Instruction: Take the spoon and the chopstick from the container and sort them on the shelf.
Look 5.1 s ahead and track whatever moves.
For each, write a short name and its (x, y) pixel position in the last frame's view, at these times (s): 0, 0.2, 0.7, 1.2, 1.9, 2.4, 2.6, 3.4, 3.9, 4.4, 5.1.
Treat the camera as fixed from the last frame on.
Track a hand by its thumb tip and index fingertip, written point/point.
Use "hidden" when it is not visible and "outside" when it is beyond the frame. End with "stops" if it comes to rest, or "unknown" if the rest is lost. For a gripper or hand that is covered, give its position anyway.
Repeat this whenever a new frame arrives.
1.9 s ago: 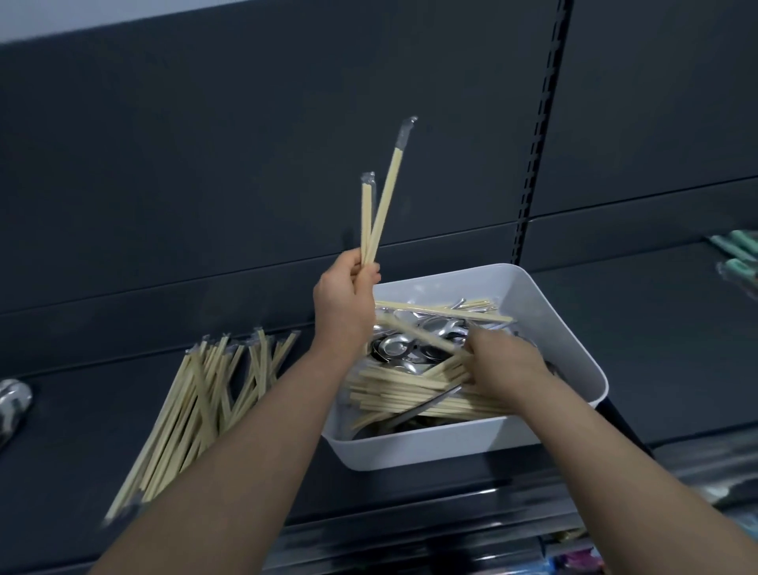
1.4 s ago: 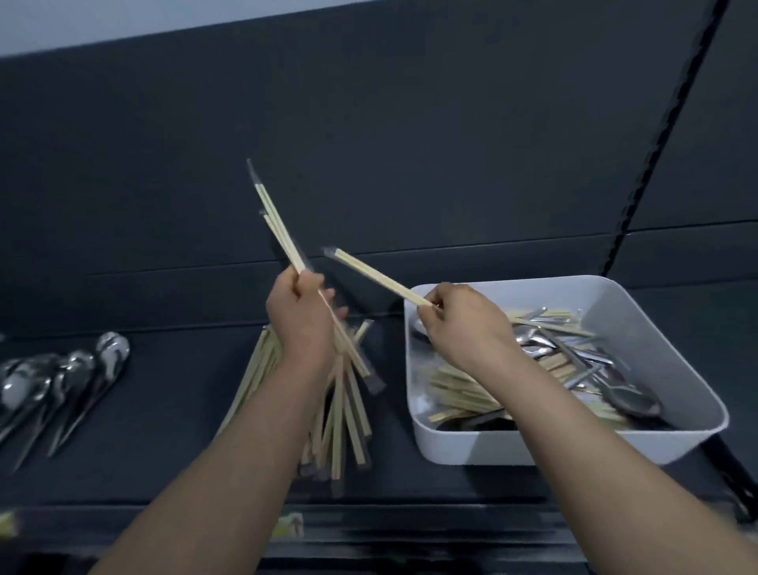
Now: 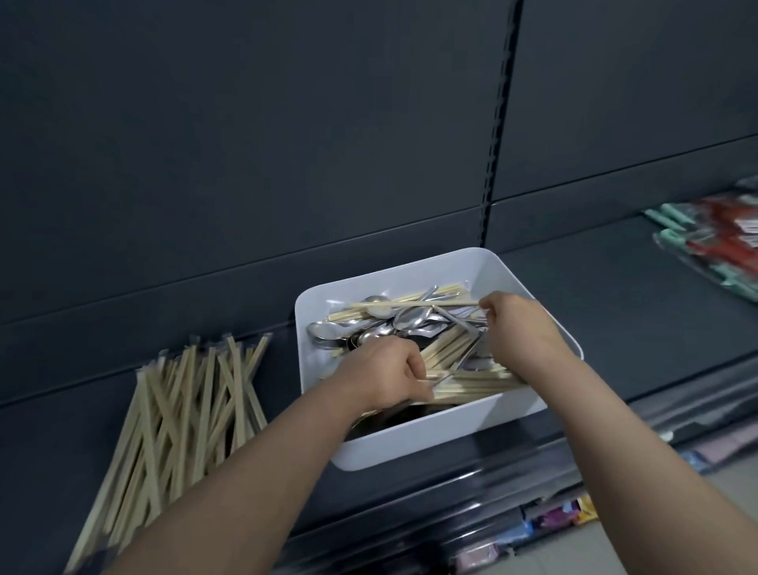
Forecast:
metal spoon: (432, 385) (417, 378) (381, 360) (377, 355) (429, 365) (311, 274) (174, 334) outside outside hidden hidden
metal spoon: (464, 325) (461, 330) (453, 341) (496, 328) (523, 304) (385, 272) (249, 320) outside outside outside outside
left hand: (432, 394)/(422, 382) (431, 375)/(418, 373) (394, 303)/(380, 326) (394, 293)/(384, 316) (476, 326)/(456, 328) (283, 257)/(287, 266) (111, 343)/(125, 345) outside outside outside (198, 434)/(219, 424)
right hand: (500, 319)/(482, 303) (478, 321)/(467, 308) (458, 329)/(443, 320) (457, 281)/(451, 286) (509, 253)/(505, 261) (397, 230)/(388, 235) (265, 303)/(258, 304) outside outside outside (296, 431)/(292, 409)

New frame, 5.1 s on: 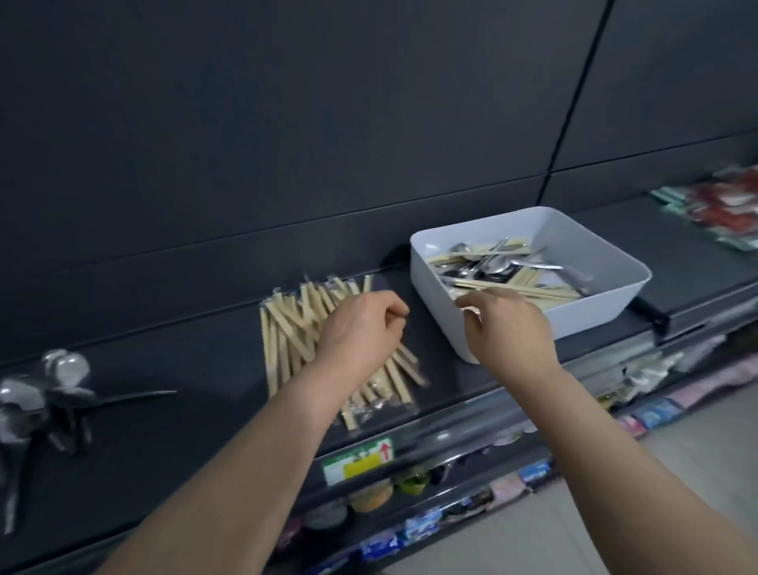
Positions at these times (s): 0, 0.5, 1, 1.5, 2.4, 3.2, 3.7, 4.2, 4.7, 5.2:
wrapped wooden chopsticks: hidden (514, 283) (508, 238) (485, 216) (463, 226) (477, 225) (503, 227) (348, 294) (351, 332) hidden
wrapped wooden chopsticks: hidden hidden hidden (532, 245) (525, 263) (536, 242) (547, 217) (406, 271) (380, 326) hidden
left hand: (398, 315)/(408, 310) (498, 280)/(499, 273) (475, 245)/(476, 248) (479, 230)/(477, 231) (456, 237)/(449, 245) (473, 241)/(473, 250) (480, 253)/(474, 252) (354, 306)/(344, 311) (354, 309)/(350, 308) (494, 271)/(495, 272)
right hand: (474, 310)/(459, 301) (569, 280)/(552, 279) (557, 267)/(538, 265) (555, 254)/(549, 247) (521, 284)/(518, 267) (540, 244)/(536, 245) (552, 221)/(545, 221) (415, 276)/(404, 270) (383, 316)/(364, 304) (541, 258)/(516, 250)

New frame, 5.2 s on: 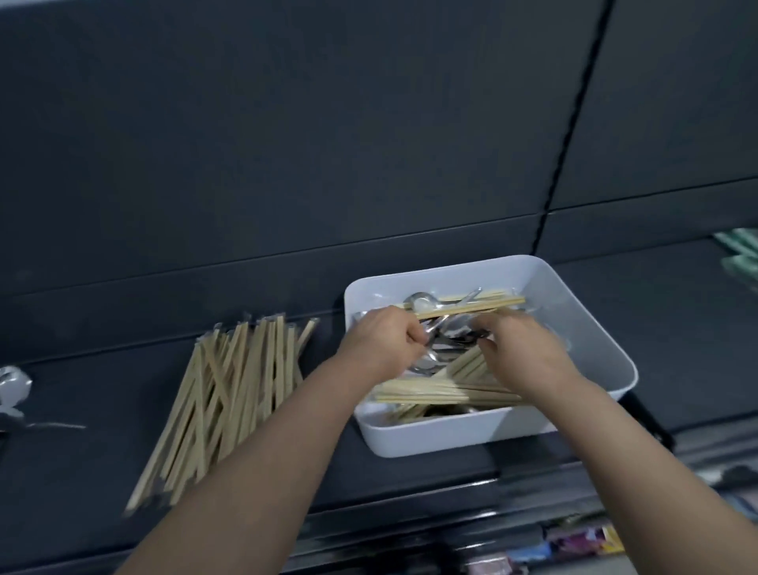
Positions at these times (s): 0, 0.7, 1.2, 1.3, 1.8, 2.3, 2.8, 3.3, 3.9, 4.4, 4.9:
bunch of wrapped chopsticks: (441, 391) (452, 342) (426, 312) (415, 293) (246, 353) (221, 394) hidden hidden hidden hidden hidden
wrapped wooden chopsticks: hidden hidden (452, 379) (467, 336) (322, 343) (275, 399) hidden hidden hidden hidden hidden
wrapped wooden chopsticks: hidden hidden hidden hidden (387, 325) (387, 325) (394, 338) (411, 304) (423, 275) (440, 288) (432, 283)
wrapped wooden chopsticks: hidden hidden hidden hidden hidden hidden hidden hidden (483, 321) (503, 306) (505, 291)
left hand: (421, 345)/(424, 345) (433, 338)/(429, 342) (422, 315)/(416, 327) (409, 301)/(403, 311) (251, 356)/(256, 354) (215, 366)/(217, 348) (385, 318)/(387, 320) (421, 304)/(403, 291) (425, 279)/(424, 277) (431, 295)/(432, 296) (429, 293)/(425, 298)
right hand: (486, 334)/(461, 317) (515, 335)/(497, 323) (467, 371)/(468, 368) (471, 340)/(473, 338) (312, 331)/(315, 313) (277, 354)/(274, 352) (464, 323)/(448, 320) (487, 336)/(464, 330) (511, 317)/(502, 313) (509, 304)/(500, 284) (503, 282)/(500, 256)

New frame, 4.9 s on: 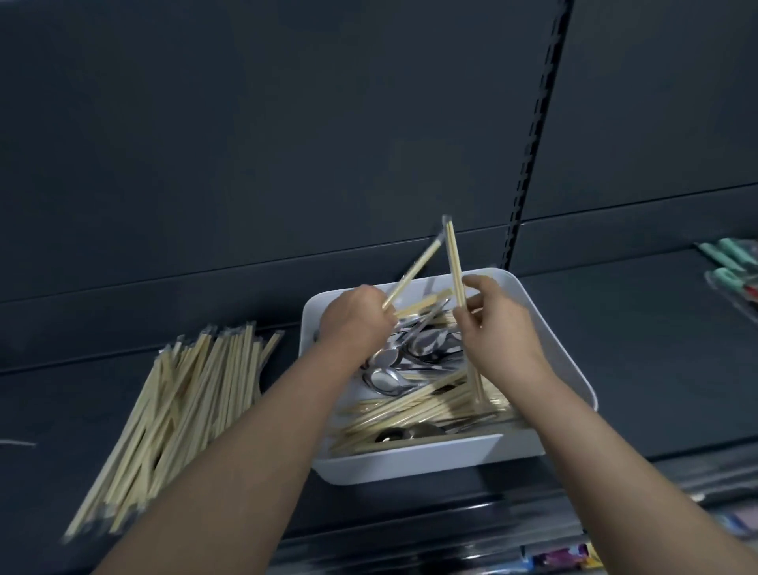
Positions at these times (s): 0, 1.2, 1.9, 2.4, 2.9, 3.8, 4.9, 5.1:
wrapped wooden chopsticks: hidden hidden (421, 361) (388, 321) (302, 302) (218, 392) stops
wrapped wooden chopsticks: hidden hidden hidden (442, 389) (361, 317) (236, 398) stops
left hand: (388, 311)/(386, 315) (289, 334)/(296, 330) (408, 367)/(405, 367) (384, 321)/(383, 326) (298, 289)/(309, 295) (369, 325)/(374, 326) (398, 339)/(401, 340) (415, 358)/(412, 357)
right hand: (460, 302)/(459, 274) (333, 338)/(326, 333) (481, 365)/(464, 362) (471, 367)/(458, 363) (371, 331)/(365, 311) (451, 346)/(436, 345) (487, 334)/(484, 334) (504, 323)/(488, 311)

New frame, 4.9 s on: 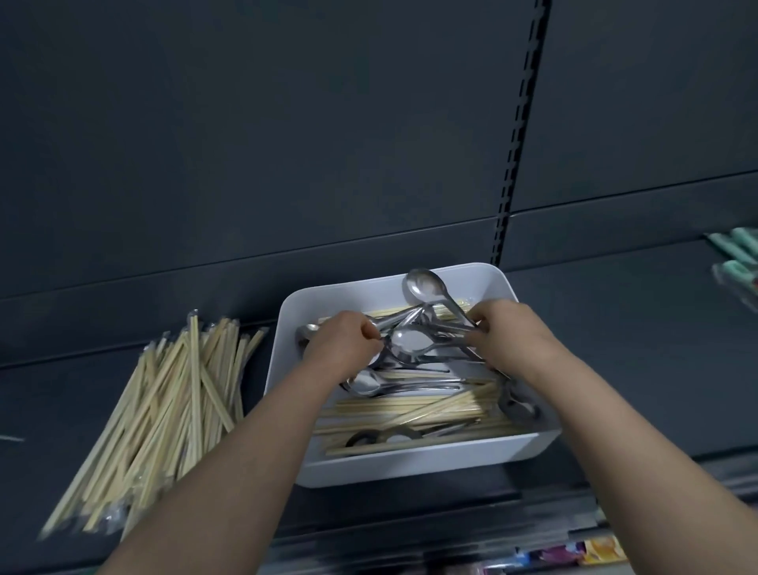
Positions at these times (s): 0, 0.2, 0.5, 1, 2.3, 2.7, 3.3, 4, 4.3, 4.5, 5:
bunch of metal spoons: (452, 318) (454, 315) (459, 313) (455, 312) outside outside outside hidden hidden hidden hidden
metal spoon: hidden hidden hidden (409, 341) outside outside outside hidden hidden hidden hidden
left hand: (377, 337)/(381, 338) (395, 357)/(392, 356) (417, 393)/(413, 372) (404, 340)/(406, 337) outside outside outside (219, 463)/(237, 455) (295, 393)/(313, 395) (334, 361)/(341, 371) (359, 347)/(355, 356)
right hand: (467, 334)/(465, 333) (485, 322)/(470, 309) (490, 320)/(480, 301) (487, 317)/(471, 302) outside outside outside (327, 498)/(324, 454) (414, 429)/(406, 441) (439, 390)/(428, 385) (473, 347)/(472, 340)

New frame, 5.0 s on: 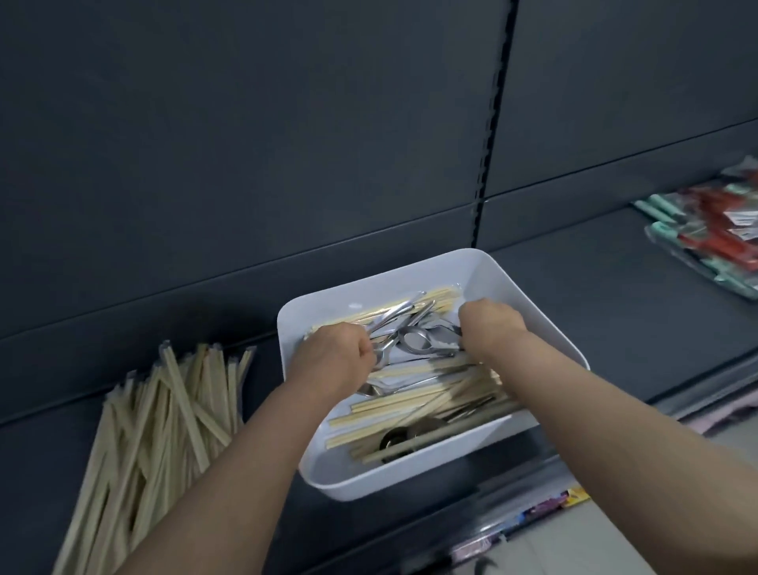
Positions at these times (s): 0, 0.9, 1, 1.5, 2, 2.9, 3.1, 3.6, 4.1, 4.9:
pair of metal spoons: (448, 336) (474, 288) (467, 292) (454, 344) (468, 304) (466, 292) (417, 281) (40, 510) outside outside
metal spoon: hidden hidden hidden hidden (400, 336) (415, 343) (352, 321) outside outside outside
left hand: (370, 348)/(366, 358) (466, 365)/(466, 363) (437, 365)/(440, 367) (399, 361)/(397, 361) (397, 354)/(394, 359) (410, 372)/(408, 373) (330, 339)/(339, 355) outside outside outside
right hand: (475, 328)/(470, 322) (493, 299)/(473, 282) (482, 302)/(468, 285) (475, 338)/(470, 327) (484, 310)/(483, 308) (482, 307)/(472, 300) (437, 297)/(429, 291) (71, 510)/(52, 503) outside outside

